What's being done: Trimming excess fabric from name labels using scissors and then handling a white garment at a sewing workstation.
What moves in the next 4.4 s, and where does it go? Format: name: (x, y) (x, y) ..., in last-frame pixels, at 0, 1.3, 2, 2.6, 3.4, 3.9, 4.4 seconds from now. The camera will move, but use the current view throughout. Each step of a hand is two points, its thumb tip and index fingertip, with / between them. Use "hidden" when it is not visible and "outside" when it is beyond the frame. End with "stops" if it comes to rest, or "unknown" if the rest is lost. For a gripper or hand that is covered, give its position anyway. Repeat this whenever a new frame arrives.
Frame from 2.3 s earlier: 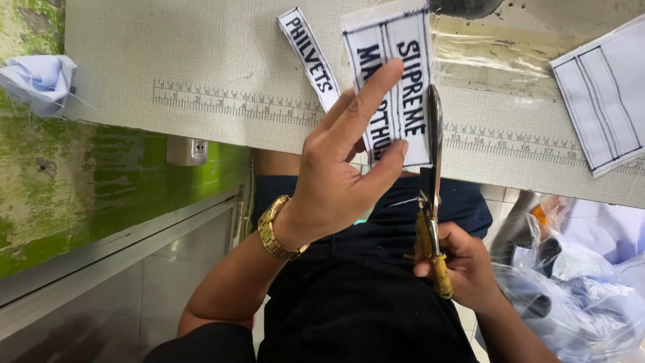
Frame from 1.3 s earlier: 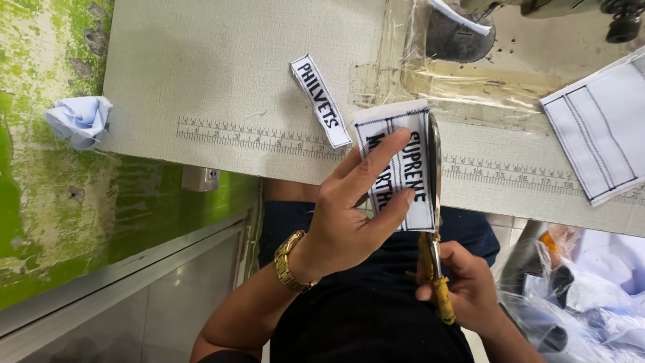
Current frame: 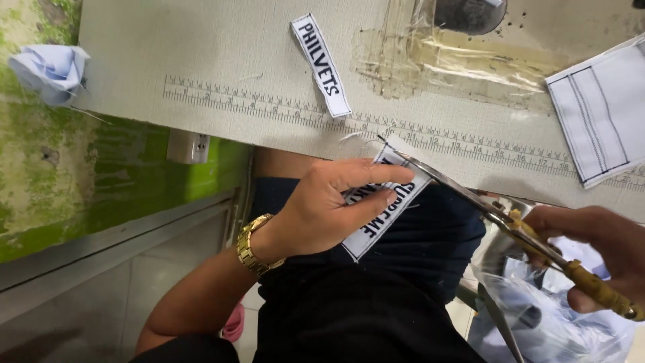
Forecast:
large scissors with yellow-wrapped handles: (501, 220) (487, 228) (487, 169) (577, 183) (589, 175) (581, 172) (424, 225)
white SUPREME name label: (391, 210) (404, 235) (433, 235) (460, 236) (450, 221) (434, 139) (378, 60)
white MACARTHUS name label: (375, 184) (385, 214) (430, 223) (467, 223) (457, 204) (479, 125) (417, 54)
white PHILVETS name label: (321, 66) (321, 66) (321, 66) (360, 77) (287, 13) (296, 29) (296, 29)
left hand: (390, 195)/(410, 174) (410, 223)/(432, 203) (433, 213)/(437, 175) (427, 205)/(429, 128) (351, 101)/(341, 49) (441, 187)/(435, 142) (387, 121)/(376, 67)
right hand: (569, 303)/(534, 268) (522, 312)/(516, 261) (462, 235)/(484, 216) (516, 243)/(542, 224) (503, 227)/(525, 225) (480, 188)/(513, 163) (427, 300)/(405, 262)

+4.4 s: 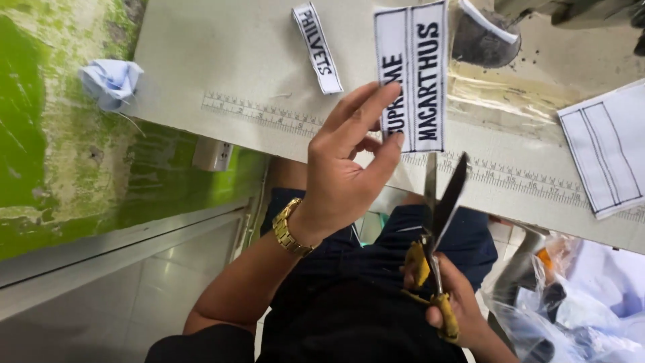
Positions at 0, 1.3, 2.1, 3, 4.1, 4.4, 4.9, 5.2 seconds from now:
large scissors with yellow-wrapped handles: (431, 240) (428, 216) (438, 188) (440, 127) (435, 184) (437, 180) stops
white SUPREME name label: (394, 83) (418, 105) (427, 125) (415, 67) (413, 137) (421, 169) stops
white MACARTHUS name label: (429, 79) (455, 99) (467, 94) (463, 28) (441, 112) (448, 150) (449, 155) (451, 156)
left hand: (400, 137)/(392, 88) (419, 155)/(417, 112) (426, 170)/(425, 128) (411, 66)/outside (410, 139)/(400, 81) (420, 166)/(415, 119) stops
right hand: (432, 313)/(412, 275) (412, 280)/(418, 261) (420, 261)/(424, 242) (438, 219)/(418, 186) (420, 262)/(429, 249) (433, 255)/(434, 237) (427, 251)/(425, 236) (422, 247)/(428, 243)

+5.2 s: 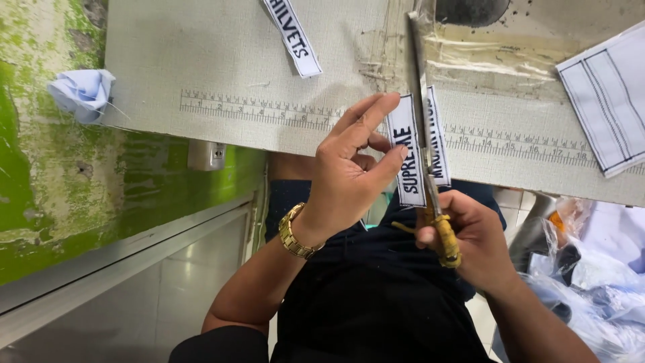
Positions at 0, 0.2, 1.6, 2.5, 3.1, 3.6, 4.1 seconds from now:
large scissors with yellow-wrapped handles: (427, 156) (452, 141) (436, 207) (432, 219) (474, 153) (610, 160) (535, 149)
white SUPREME name label: (406, 151) (399, 144) (352, 189) (347, 217) (382, 250) (445, 221) (399, 200)
white MACARTHUS name label: (436, 136) (427, 120) stops
left hand: (403, 150)/(394, 98) (397, 145)/(375, 83) (371, 160)/(377, 170) (381, 184)/(377, 202) (416, 227)/(424, 207) (319, 218)/(322, 206) (398, 216)/(404, 193)
right hand: (417, 233)/(423, 227) (466, 230)/(427, 198) (472, 286)/(442, 263) (459, 299)/(464, 275) (428, 227)/(439, 207) (496, 215)/(518, 197) (471, 221)/(497, 206)

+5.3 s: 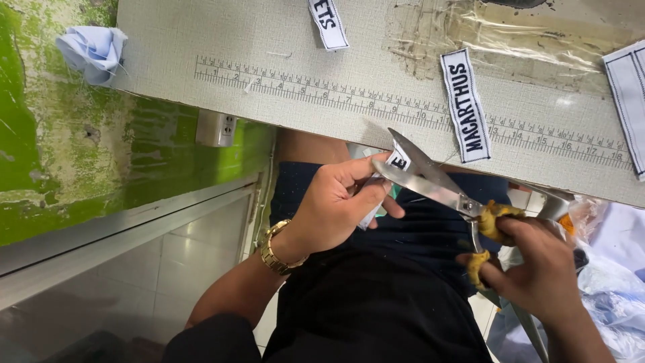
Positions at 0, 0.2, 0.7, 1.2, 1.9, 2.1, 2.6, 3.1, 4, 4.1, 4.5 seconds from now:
large scissors with yellow-wrapped handles: (468, 207) (475, 199) (481, 210) (475, 203) (480, 205) (482, 206) (483, 211) (486, 210) (498, 213) (485, 208) (504, 195)
white SUPREME name label: (385, 182) (382, 173) (372, 162) (392, 178) (391, 183) (392, 181) (373, 145) (385, 161) (392, 156) (395, 159) (385, 154)
left hand: (386, 186)/(406, 176) (382, 181)/(399, 150) (371, 170)/(389, 167) (384, 187)/(402, 188) (383, 185)/(404, 173) (383, 181)/(408, 168) (369, 161)/(382, 153) (371, 176)/(383, 170) (379, 169)/(392, 170) (381, 177)/(395, 171) (370, 170)/(388, 164)
right hand: (465, 265)/(496, 227) (490, 254)/(497, 240) (478, 262)/(515, 232) (473, 256)/(509, 228) (479, 263)/(509, 231) (476, 260)/(518, 233) (475, 261)/(519, 231) (481, 261)/(522, 232) (484, 255)/(527, 239) (478, 256)/(521, 231) (503, 251)/(521, 228)

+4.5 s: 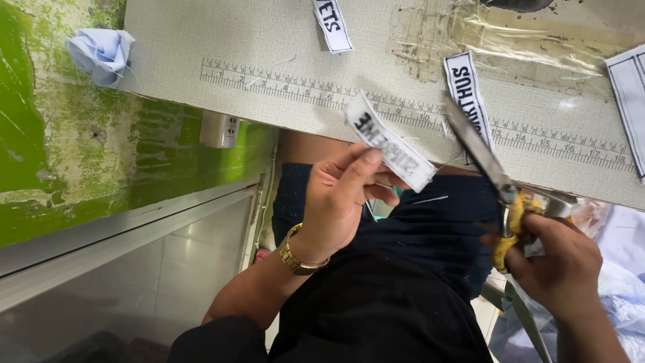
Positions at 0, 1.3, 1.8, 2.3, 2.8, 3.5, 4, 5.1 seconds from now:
large scissors with yellow-wrapped handles: (506, 190) (481, 200) (498, 157) (524, 142) (522, 150) (554, 146) (576, 132) (605, 155)
white SUPREME name label: (390, 143) (379, 148) (432, 227) (439, 223) (442, 236) (457, 196) (470, 182) (441, 193)
left hand: (376, 158)/(393, 153) (384, 160)/(391, 173) (433, 215)/(438, 212) (444, 222)/(430, 213) (436, 160)/(441, 165) (385, 133)/(379, 168) (450, 219)/(427, 216) (405, 171)/(409, 163)
right hand: (505, 246)/(523, 222) (472, 250)/(497, 234) (456, 255)/(473, 227) (450, 220)/(474, 221) (447, 223)/(477, 234) (460, 217)/(485, 187) (471, 203)/(498, 176) (481, 220)/(505, 209)

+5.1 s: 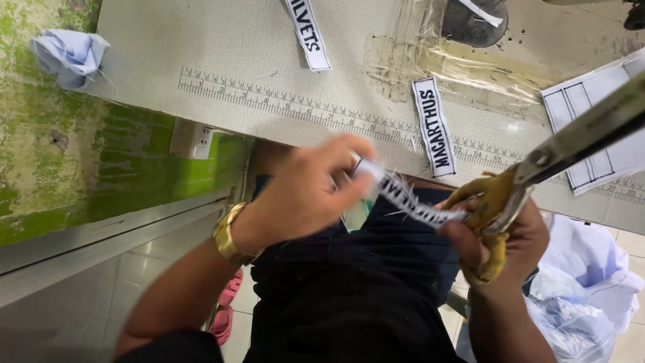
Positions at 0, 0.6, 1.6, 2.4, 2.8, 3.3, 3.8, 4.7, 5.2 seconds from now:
large scissors with yellow-wrapped handles: (534, 164) (493, 178) (408, 206) (411, 209) (411, 199) (414, 188) (431, 177) (402, 194) (461, 189)
white SUPREME name label: (405, 199) (431, 144) (390, 99) (392, 101) (399, 116) (405, 137) (396, 142) (375, 113) (396, 192)
left hand: (373, 178)/(377, 171) (424, 192)/(424, 181) (391, 147)/(387, 85) (389, 148)/(387, 88) (395, 161)/(392, 101) (404, 179)/(397, 118) (397, 183)/(388, 124) (379, 158)/(362, 95) (401, 208)/(406, 180)
right hand: (440, 223)/(460, 212) (419, 215)/(436, 208) (411, 280)/(402, 248) (403, 279)/(407, 254) (404, 278)/(407, 245) (403, 271)/(406, 240) (408, 251)/(417, 231) (394, 269)/(408, 249) (450, 184)/(434, 181)

